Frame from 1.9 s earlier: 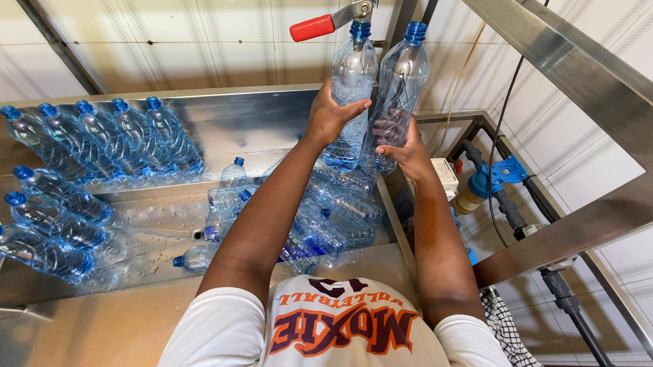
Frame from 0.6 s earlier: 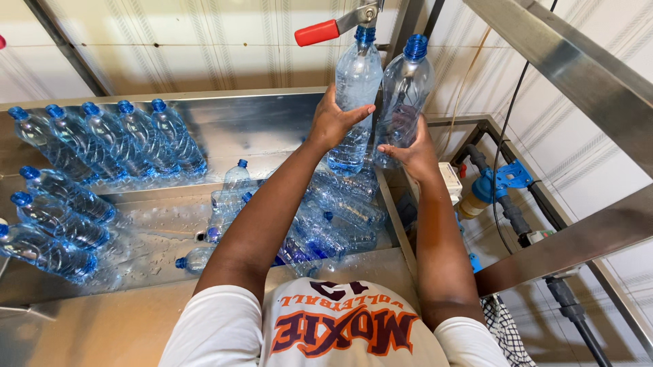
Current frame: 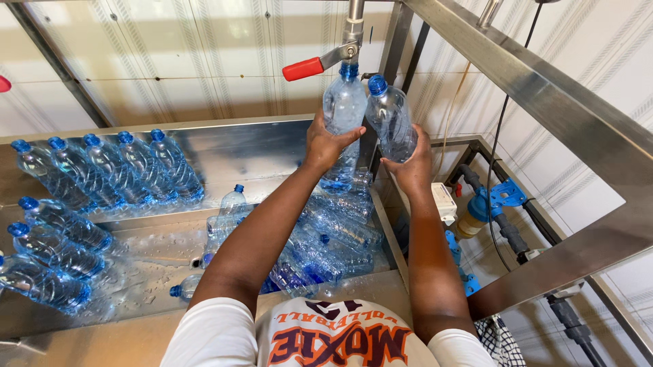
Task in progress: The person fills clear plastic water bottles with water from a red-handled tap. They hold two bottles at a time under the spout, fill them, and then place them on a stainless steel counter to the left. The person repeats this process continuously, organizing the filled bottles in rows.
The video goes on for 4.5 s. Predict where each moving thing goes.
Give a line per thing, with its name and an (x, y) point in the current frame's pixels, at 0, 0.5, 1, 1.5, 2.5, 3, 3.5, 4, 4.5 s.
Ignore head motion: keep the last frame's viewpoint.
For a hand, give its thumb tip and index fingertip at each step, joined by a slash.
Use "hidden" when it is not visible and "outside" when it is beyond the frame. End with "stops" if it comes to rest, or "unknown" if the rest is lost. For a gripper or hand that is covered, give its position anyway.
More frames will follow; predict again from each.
clear plastic bottle: (343, 120) (315, 122) (324, 118) (166, 175) (92, 214) (99, 224) stops
clear plastic bottle: (392, 122) (365, 122) (378, 125) (362, 126) (395, 134) (372, 133) (362, 129) (352, 127) (352, 121)
clear plastic bottle: (199, 288) (199, 288) (199, 288) (199, 288) (199, 288) (199, 288) (214, 286) (183, 198) (372, 178)
left hand: (371, 127)/(338, 110) (334, 140)/(295, 111) (343, 134)/(296, 98) (206, 177)/(148, 173) (120, 202)/(57, 223) (209, 249)/(159, 254) (206, 260)/(146, 297) (209, 197)/(168, 160) (383, 169)/(359, 129)
right hand: (379, 163)/(412, 121) (357, 162)/(385, 119) (367, 167)/(395, 126) (336, 161)/(359, 135) (361, 175)/(383, 148) (339, 169)/(365, 139) (329, 183)/(351, 142) (334, 192)/(340, 162) (384, 191)/(343, 166)

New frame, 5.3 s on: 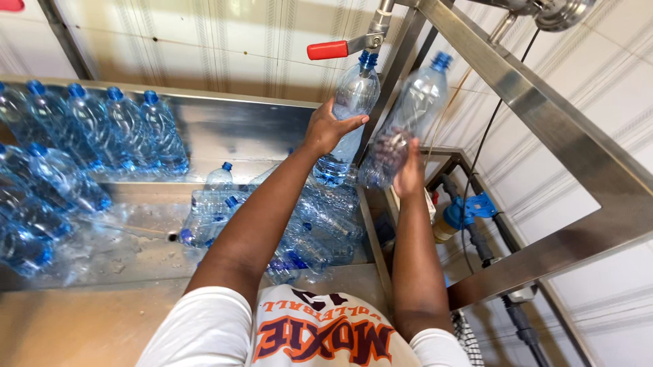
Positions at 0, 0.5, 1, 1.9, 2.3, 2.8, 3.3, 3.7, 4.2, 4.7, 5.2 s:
clear plastic bottle: (348, 120) (346, 117) (345, 117) (345, 114) (343, 116) (317, 106) (329, 105) (194, 131) (102, 179) (105, 176) (107, 179)
clear plastic bottle: (406, 122) (386, 125) (387, 124) (387, 126) (388, 124) (366, 118) (374, 122) (359, 114) (385, 128) (386, 129) (376, 124)
left hand: (378, 119)/(349, 106) (376, 117)/(350, 107) (374, 116)/(348, 103) (376, 118)/(349, 102) (369, 122)/(343, 107) (335, 128)/(307, 106) (344, 129)/(312, 99) (224, 121)/(166, 115) (109, 158)/(50, 177) (124, 162)/(59, 169) (213, 197)/(208, 207)
right hand: (416, 135)/(396, 119) (357, 168)/(388, 137) (353, 172)/(380, 135) (353, 166)/(385, 133) (371, 161)/(404, 125) (350, 155)/(381, 117) (360, 161)/(391, 123) (324, 161)/(348, 129) (352, 166)/(375, 141) (353, 169)/(373, 140) (342, 165)/(365, 135)

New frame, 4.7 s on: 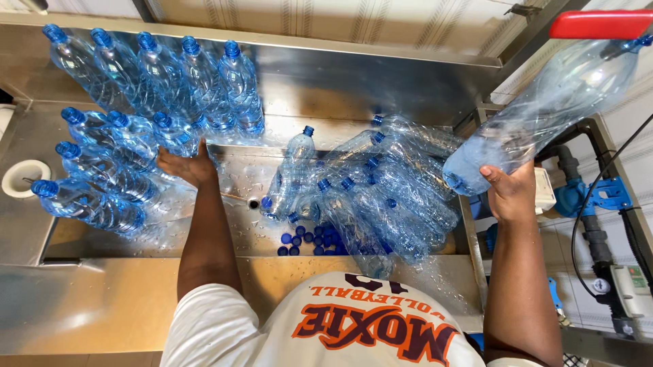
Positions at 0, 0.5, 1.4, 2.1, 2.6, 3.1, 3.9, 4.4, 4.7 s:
clear plastic bottle: (541, 114) (532, 109) (522, 109) (551, 126) (562, 130) (538, 121) (543, 122) (540, 121) (538, 118)
clear plastic bottle: (293, 173) (293, 173) (422, 123) (573, 146) (553, 146) (554, 114) (567, 107) (561, 103) (558, 107)
left hand: (200, 126)/(140, 137) (292, 168)/(284, 175) (378, 166)/(371, 134) (579, 222)/(503, 104) (600, 142)/(513, 44) (575, 130)/(515, 72) (575, 128)/(519, 63) (570, 124)/(513, 76) (565, 121)/(509, 72)
right hand: (482, 167)/(512, 125) (466, 159)/(505, 120) (461, 168)/(500, 119) (538, 197)/(497, 174) (537, 195)/(503, 168) (544, 168)/(532, 124) (522, 169)/(557, 122) (496, 165)/(558, 122) (498, 165)/(563, 122)

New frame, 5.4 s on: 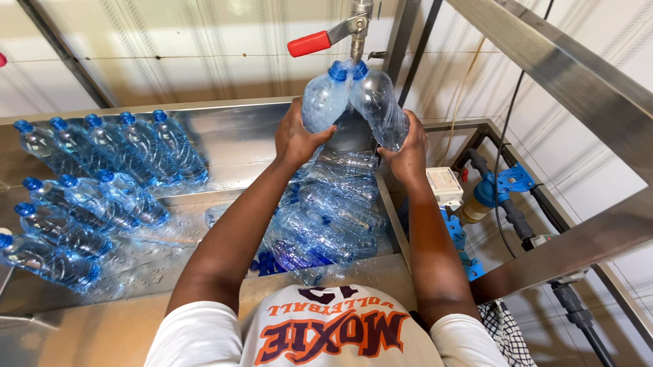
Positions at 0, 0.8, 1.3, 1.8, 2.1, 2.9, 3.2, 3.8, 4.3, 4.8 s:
clear plastic bottle: (324, 105) (294, 111) (162, 175) (161, 191) (159, 192) (163, 197) stops
clear plastic bottle: (380, 107) (369, 113) (370, 112) (390, 114) (385, 114) (360, 103) (352, 121) (353, 112) stops
clear plastic bottle: (288, 250) (288, 250) (288, 250) (288, 250) (288, 250) (288, 250) (288, 250) (304, 237) (383, 172) (394, 112)
left hand: (344, 129)/(310, 102) (319, 129)/(277, 99) (191, 167)/(134, 166) (177, 179)/(129, 187) (181, 183)/(122, 197) (378, 134)/(346, 92) (377, 132)/(334, 92) (380, 132)/(348, 90) (376, 132)/(344, 92) (375, 126)/(347, 93)
right hand: (375, 154)/(405, 107) (355, 157)/(391, 114) (327, 163)/(356, 130) (352, 168)/(373, 135) (344, 168)/(368, 137) (337, 163)/(363, 129) (303, 244)/(316, 213) (287, 254)/(302, 213) (359, 187)/(400, 171) (367, 149)/(401, 108)

